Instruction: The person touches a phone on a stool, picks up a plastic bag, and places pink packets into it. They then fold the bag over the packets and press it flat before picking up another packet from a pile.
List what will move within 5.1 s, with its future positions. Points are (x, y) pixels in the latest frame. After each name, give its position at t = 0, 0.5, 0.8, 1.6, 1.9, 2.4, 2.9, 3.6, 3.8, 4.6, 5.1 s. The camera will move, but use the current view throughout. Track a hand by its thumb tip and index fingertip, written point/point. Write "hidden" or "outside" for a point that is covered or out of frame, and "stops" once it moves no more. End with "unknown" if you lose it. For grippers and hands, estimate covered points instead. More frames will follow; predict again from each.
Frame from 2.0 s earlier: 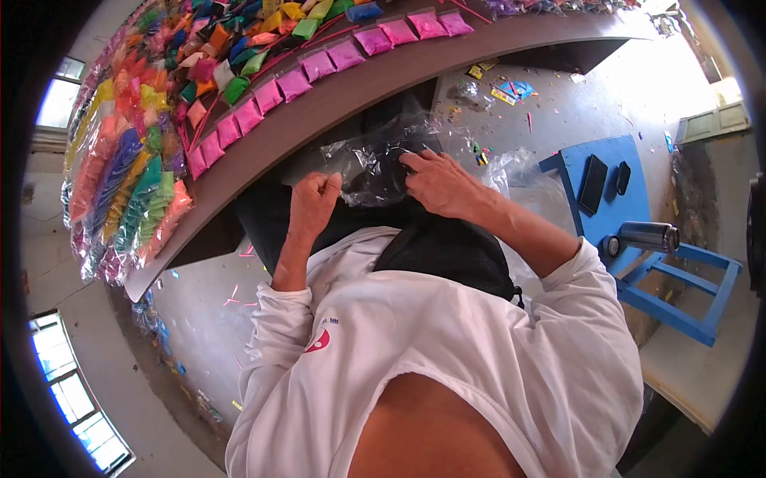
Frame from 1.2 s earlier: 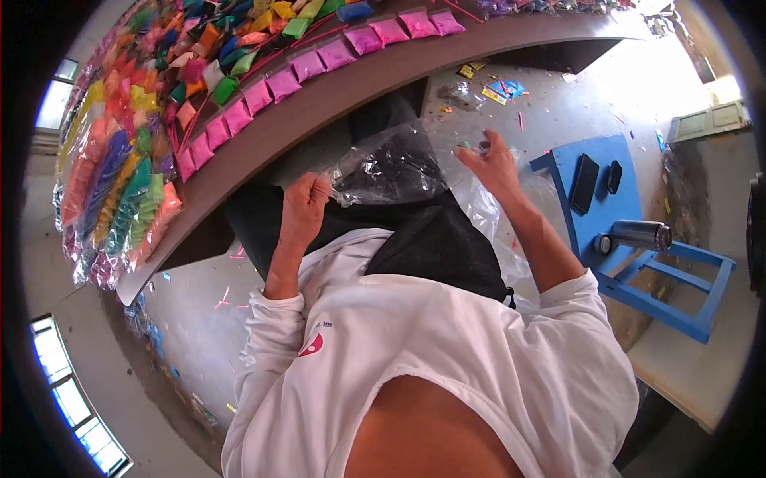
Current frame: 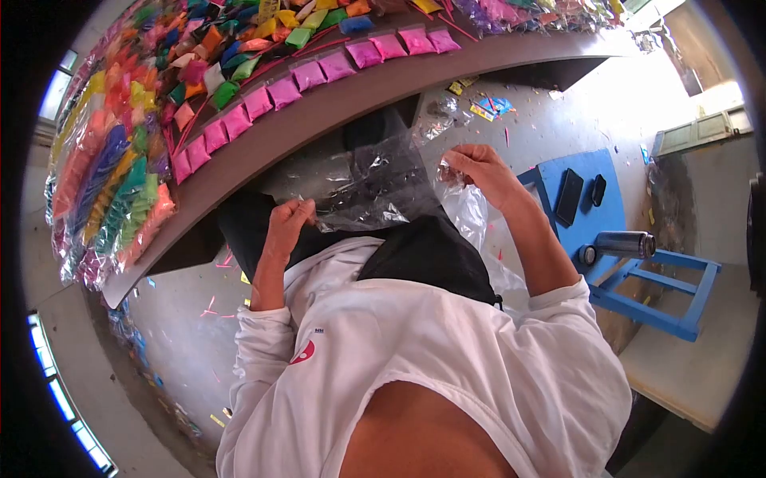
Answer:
clear plastic bag: (365, 185) (354, 173) (349, 174) (368, 181) (371, 175) (370, 173) (355, 176) (345, 153) (328, 149) (298, 134) (297, 136)
left hand: (310, 201)/(312, 218) (306, 197)/(310, 213) (296, 189)/(301, 206) (317, 181)/(317, 195) (321, 184)/(320, 198) (325, 189)/(319, 198) (305, 190)/(302, 206) (265, 176)/(271, 190) (242, 181)/(252, 192) (216, 172)/(230, 189) (219, 175)/(234, 191)
right hand: (447, 156)/(442, 166) (450, 121)/(447, 121) (460, 117)/(467, 107) (343, 227)/(323, 210) (348, 226)/(326, 213) (347, 222)/(334, 207) (395, 217)/(393, 203) (464, 22)/(467, 21) (441, 37)/(453, 40) (420, 33)/(430, 30) (429, 38)/(437, 23)

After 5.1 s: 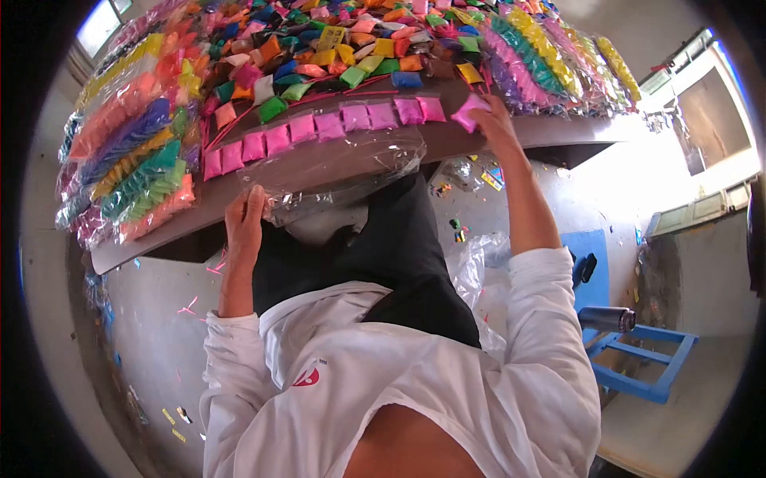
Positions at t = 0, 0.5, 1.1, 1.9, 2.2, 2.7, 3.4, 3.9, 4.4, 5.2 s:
clear plastic bag: (339, 173) (325, 162) (324, 157) (346, 150) (347, 149) (370, 143) (373, 141) (364, 145) (359, 149) (357, 152)
pair of pink packets: (470, 112) (384, 132) (335, 126) (328, 152) (320, 150) (310, 159) (300, 156) (294, 169) (295, 170) (286, 172)
left hand: (257, 188)/(266, 206) (263, 175)/(274, 188) (276, 165)/(286, 181) (272, 165)/(285, 184) (277, 162)/(288, 180) (285, 154)/(293, 172) (283, 152)/(287, 166) (271, 146)/(275, 159) (282, 148)/(285, 160) (274, 149)/(267, 173)
right hand: (470, 111)/(479, 97) (379, 139)/(393, 108) (331, 135)/(351, 113) (322, 159)/(343, 138) (313, 155)/(336, 137) (307, 173)/(321, 153) (304, 164)/(310, 148) (285, 175)/(286, 150) (295, 181)/(300, 167) (294, 178)/(300, 166)

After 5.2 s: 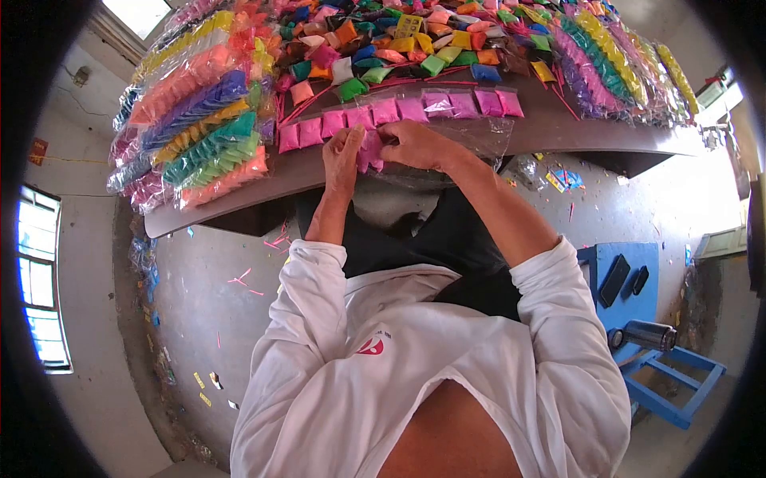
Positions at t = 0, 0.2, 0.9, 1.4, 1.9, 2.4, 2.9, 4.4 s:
clear plastic bag: (443, 137) (444, 161) (440, 163) (441, 134) (445, 151) (449, 149) (438, 159) (435, 158)
left hand: (360, 126)/(351, 149) (357, 128)/(352, 148) (350, 128)/(356, 136) (355, 126)/(356, 142) (357, 128)/(361, 135) stops
right hand: (378, 156)/(384, 145) (375, 169)/(378, 148) (365, 166)/(371, 138) (374, 154)/(374, 131) (377, 164)/(379, 150) (374, 157)/(382, 141) (502, 82)/(510, 68) (483, 106)/(491, 97)

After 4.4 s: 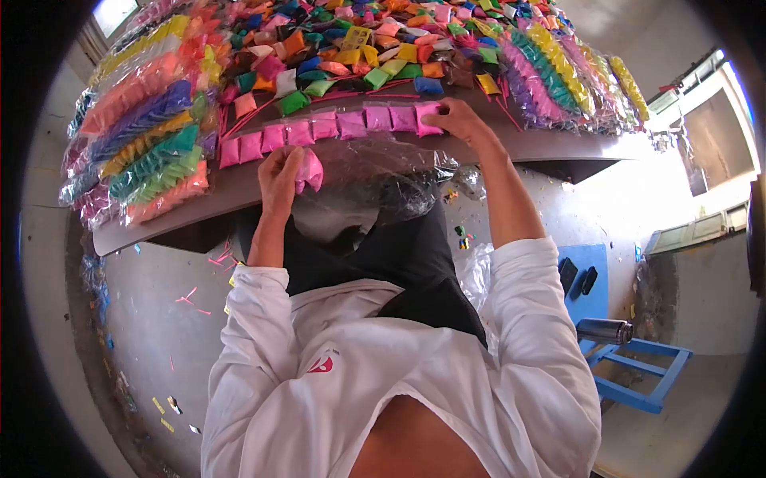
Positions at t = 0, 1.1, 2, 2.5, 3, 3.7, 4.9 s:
clear plastic bag: (373, 173) (371, 153) (359, 142) (363, 141) (359, 136) (356, 150) (361, 148)
pair of pink packets: (429, 118) (316, 140) (308, 137) (320, 160) (313, 157) (324, 165) (323, 167)
left hand: (300, 150)/(302, 152) (284, 145)/(289, 151) (277, 138)/(282, 147) (281, 138)/(287, 145) (285, 143)/(288, 148) (283, 147)/(289, 147) (284, 150)/(289, 150)
right hand: (424, 120)/(433, 110) (314, 156)/(324, 124) (315, 150)/(309, 121) (318, 179)/(325, 134) (315, 173)/(319, 133) (393, 117)/(390, 113) (372, 116)/(383, 102)

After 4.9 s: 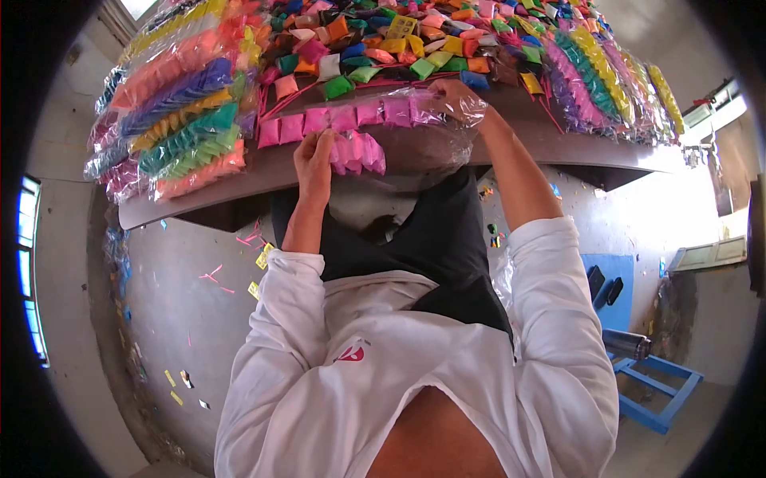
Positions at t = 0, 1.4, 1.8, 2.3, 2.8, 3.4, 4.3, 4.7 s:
clear plastic bag: (407, 137) (403, 133) (404, 139) (402, 142) (400, 144) (403, 140) (411, 159) (393, 148)
pair of pink packets: (424, 110) (386, 144) (383, 150) (387, 153) (388, 147) (388, 145) (394, 166) (390, 151)
pair of pink packets: (383, 112) (383, 112) (383, 112) (383, 112) (378, 109) (368, 96) (428, 18) (431, 124)
left hand: (328, 133)/(333, 134) (326, 133)/(332, 133) (327, 133)/(333, 135) (327, 133)/(333, 136) (327, 133)/(335, 136) (327, 135)/(332, 134) (316, 145)/(326, 142) (325, 133)/(336, 133)
right hand: (419, 106)/(429, 93) (386, 158)/(400, 112) (383, 171)/(387, 133) (430, 80)/(432, 71) (398, 105)/(396, 87) (384, 99)/(382, 90) (423, 37)/(421, 32) (439, 143)/(448, 118)

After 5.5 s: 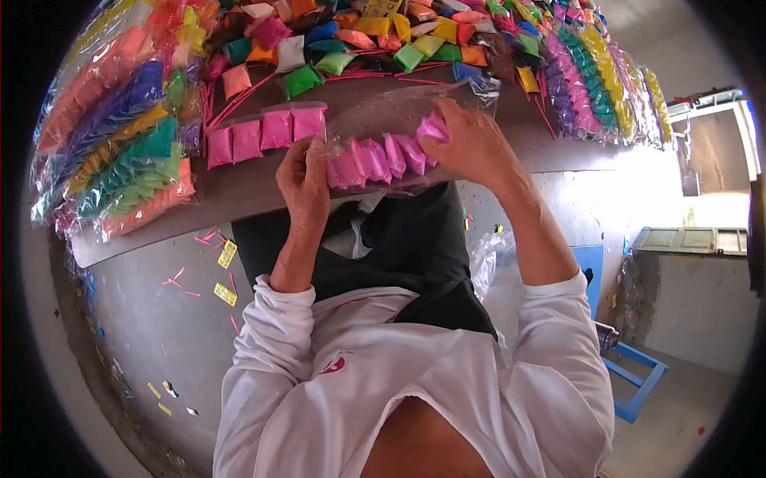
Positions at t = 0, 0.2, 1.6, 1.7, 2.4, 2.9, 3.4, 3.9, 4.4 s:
clear plastic bag: (401, 137) (412, 137) (401, 144) (397, 147) (392, 151) (408, 144) stops
pair of pink packets: (432, 134) (434, 144) (410, 162) (406, 161) (397, 168) (425, 156) stops
pair of pink packets: (293, 127) (293, 127) (289, 127) (290, 127) (274, 131) (465, 75) (456, 144) (454, 157) (454, 153)
right hand: (429, 141)/(440, 102) (433, 164)/(441, 120) (309, 132)/(314, 108) (309, 131)/(312, 107) (276, 143)/(269, 107) (456, 89)/(470, 52) (458, 153)/(465, 131) (457, 144)/(457, 132) (505, 71)/(503, 71)

